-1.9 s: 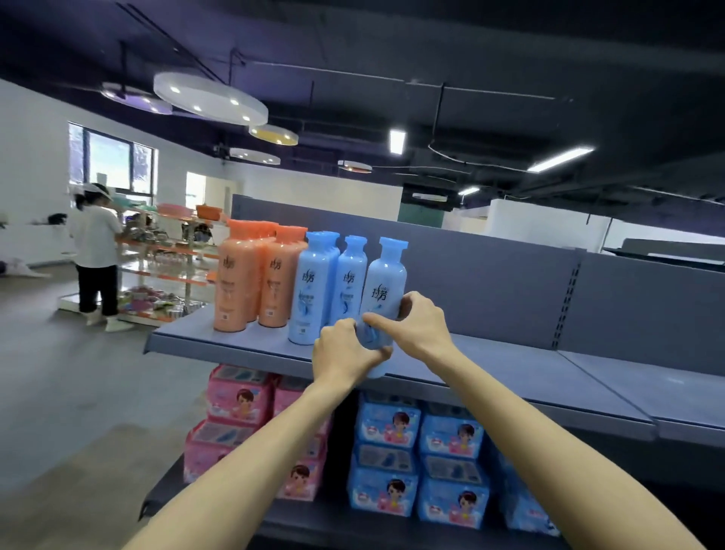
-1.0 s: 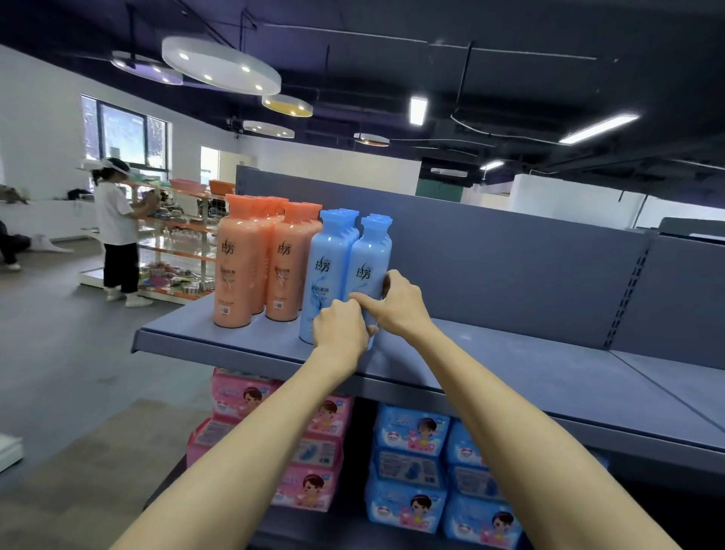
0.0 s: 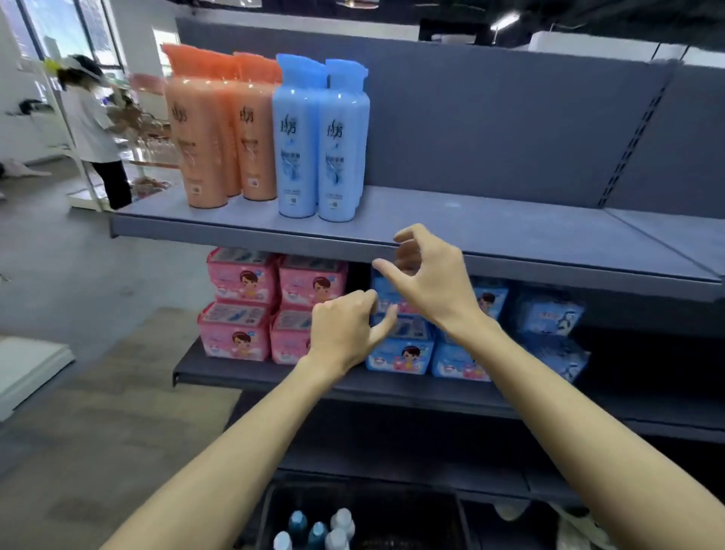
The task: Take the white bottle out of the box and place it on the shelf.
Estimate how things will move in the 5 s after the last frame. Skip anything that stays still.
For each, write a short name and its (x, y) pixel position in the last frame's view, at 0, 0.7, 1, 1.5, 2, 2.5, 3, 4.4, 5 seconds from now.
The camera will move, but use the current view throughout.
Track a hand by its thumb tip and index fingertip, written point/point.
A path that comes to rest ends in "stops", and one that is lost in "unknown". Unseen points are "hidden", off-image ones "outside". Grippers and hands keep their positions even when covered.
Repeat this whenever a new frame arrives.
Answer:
white shampoo bottle: hidden outside outside outside outside outside (445, 490) (529, 167) (519, 168)
white shampoo bottle: hidden outside outside outside outside outside (405, 497) (433, 174) (427, 178)
left hand: (394, 309)/(368, 321) outside outside outside outside outside (410, 498)/(408, 475) (449, 148)/(441, 134) (439, 191)/(428, 169)
right hand: (376, 263)/(395, 246) outside/(395, 547) outside outside outside outside (440, 494)/(447, 466) (497, 162)/(511, 151) (479, 206)/(491, 186)

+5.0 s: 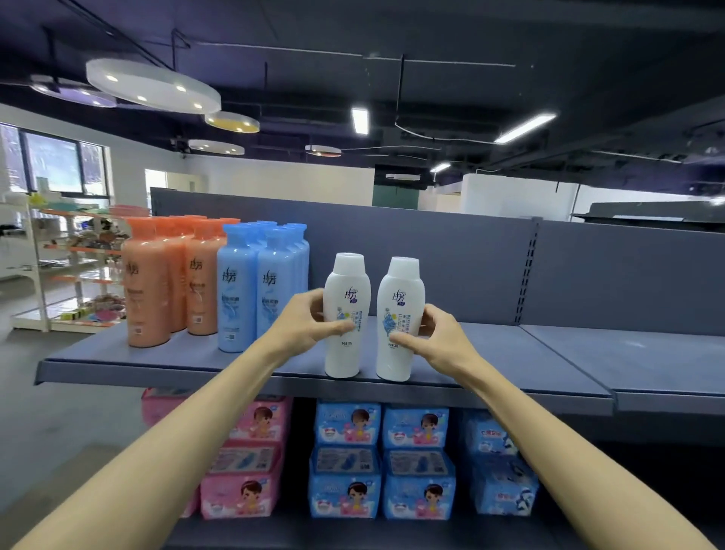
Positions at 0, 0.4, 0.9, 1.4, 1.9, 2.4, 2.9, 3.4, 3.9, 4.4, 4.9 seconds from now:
white shampoo bottle: (399, 319) (372, 301) (331, 283) (325, 279) (323, 278) (302, 266) (302, 266) (302, 266) hidden hidden hidden
white shampoo bottle: (346, 315) (319, 307) (288, 307) (273, 311) (274, 310) (300, 309) (332, 306) (325, 288) (321, 282) stops
left hand: (354, 327)/(347, 308) (331, 341)/(325, 320) (300, 344)/(297, 320) (284, 349)/(283, 324) (285, 349)/(284, 323) (317, 346)/(305, 319) (344, 334)/(332, 317) (333, 338)/(321, 308) (327, 327)/(323, 296) (316, 329)/(310, 299) (305, 340)/(300, 310)
right hand: (392, 338)/(403, 318) (365, 328)/(371, 312) (326, 306)/(339, 294) (326, 298)/(340, 287) (325, 299)/(345, 287) (332, 300)/(326, 305) (335, 322)/(347, 306) (327, 301)/(338, 290) (325, 295)/(336, 286) (326, 294)/(335, 284) (327, 296)/(348, 284)

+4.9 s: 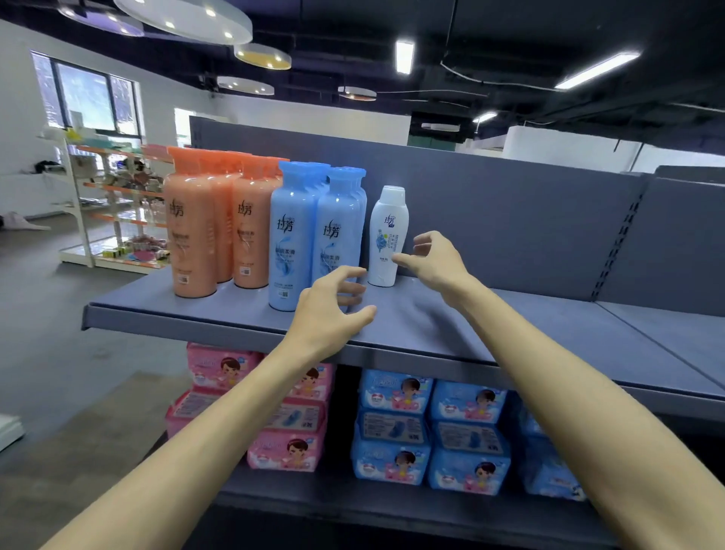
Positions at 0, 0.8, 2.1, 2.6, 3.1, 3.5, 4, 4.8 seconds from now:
white shampoo bottle: hidden outside outside outside (541, 490) (611, 340) (518, 291) (436, 259)
white shampoo bottle: hidden hidden outside outside (464, 468) (477, 308) (422, 280) (384, 269)
left hand: (375, 305)/(369, 270) outside outside outside (461, 434)/(458, 400) (480, 264)/(474, 236) (435, 243)/(429, 228) (394, 293)/(384, 269)
right hand: (393, 255)/(414, 242) outside outside outside (503, 453)/(506, 417) (530, 287)/(534, 274) (484, 263)/(492, 259) (416, 282)/(425, 269)

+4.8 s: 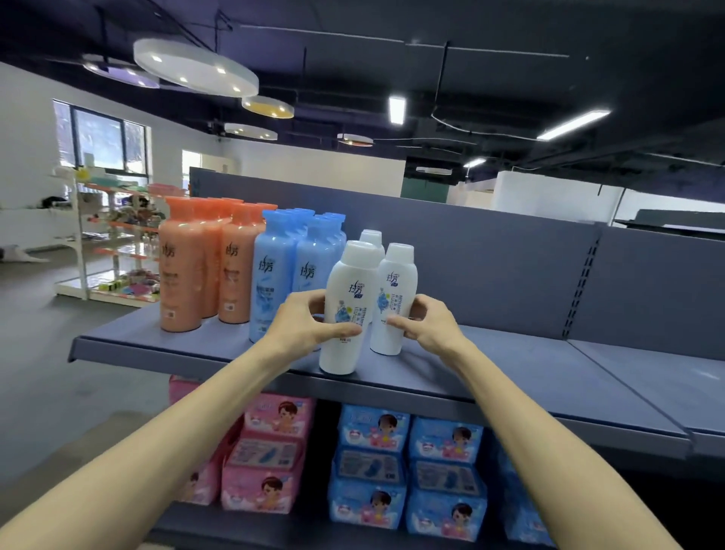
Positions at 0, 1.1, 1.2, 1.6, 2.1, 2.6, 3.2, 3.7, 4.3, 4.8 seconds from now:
white shampoo bottle: (393, 299) (367, 262) (367, 262) (367, 262) hidden hidden hidden hidden hidden hidden
white shampoo bottle: (349, 307) (345, 311) (352, 311) (361, 306) (364, 293) stops
left hand: (360, 329)/(353, 307) (352, 333)/(345, 312) (360, 332)/(353, 311) (368, 327)/(355, 317) (358, 323)/(343, 317) (360, 317)/(347, 310) (367, 331)/(351, 321) (380, 379)/(370, 353) outside outside
right hand: (387, 319)/(396, 307) (392, 266)/(380, 286) (376, 279)/(366, 288) (366, 312)/(370, 297) (367, 299)/(372, 287) (369, 296)/(377, 286) (380, 310)/(397, 297) (403, 353)/(417, 330) outside outside

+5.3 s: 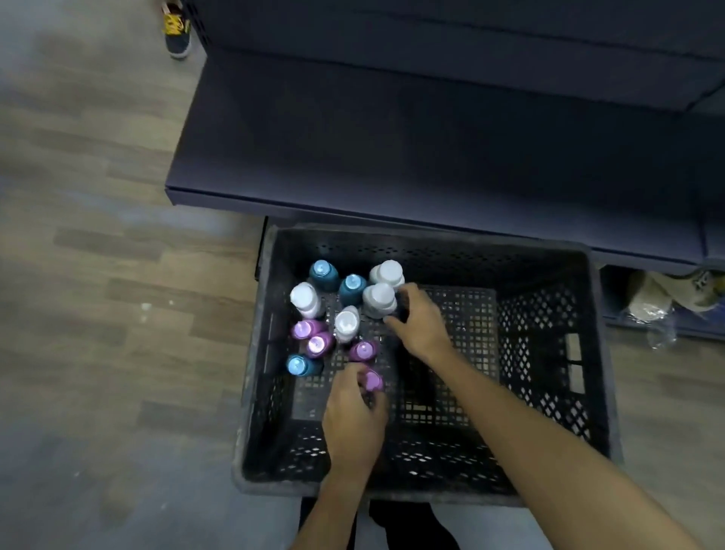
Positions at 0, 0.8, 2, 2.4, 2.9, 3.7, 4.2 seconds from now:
white shampoo bottle: (379, 301) (403, 318) (381, 320) (416, 260) hidden hidden hidden
white shampoo bottle: (386, 276) (386, 276) (389, 279) (478, 251) hidden hidden hidden
left hand: (377, 388)/(373, 377) (402, 349)/(390, 307) (390, 347)/(374, 319) (426, 307)/(414, 269) unknown
right hand: (385, 323)/(395, 297) (407, 335)/(408, 301) (385, 294)/(397, 279) (463, 277)/(480, 240) unknown

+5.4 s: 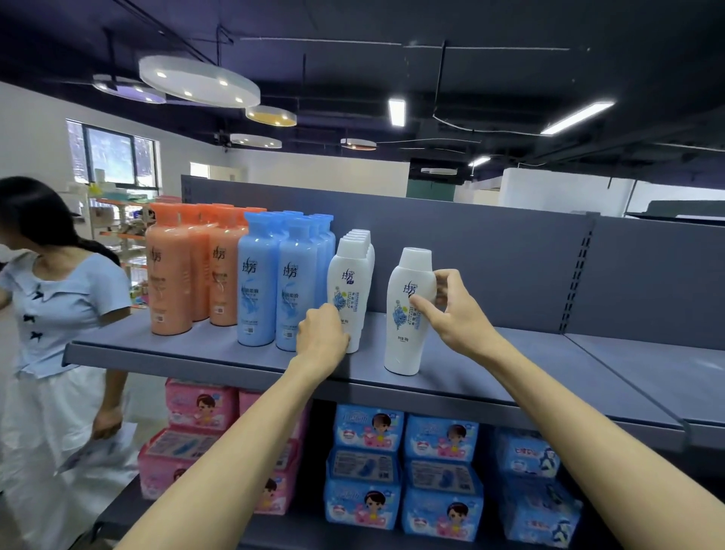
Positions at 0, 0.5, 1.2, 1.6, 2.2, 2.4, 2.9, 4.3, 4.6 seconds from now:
white shampoo bottle: (409, 311) (409, 309) (399, 272) (399, 267) (400, 268) (400, 271) (400, 271) hidden hidden
left hand: (342, 333)/(331, 323) (410, 358)/(381, 343) (393, 302)/(391, 299) (397, 301)/(395, 294) (403, 303)/(400, 297) (408, 304)/(404, 295) (373, 431)/(348, 417) outside outside
right hand: (413, 297)/(425, 282) (406, 328)/(422, 308) (396, 293)/(409, 283) (399, 288)/(410, 277) (405, 290)/(421, 284) (416, 290)/(430, 283) (383, 411)/(393, 391) outside outside

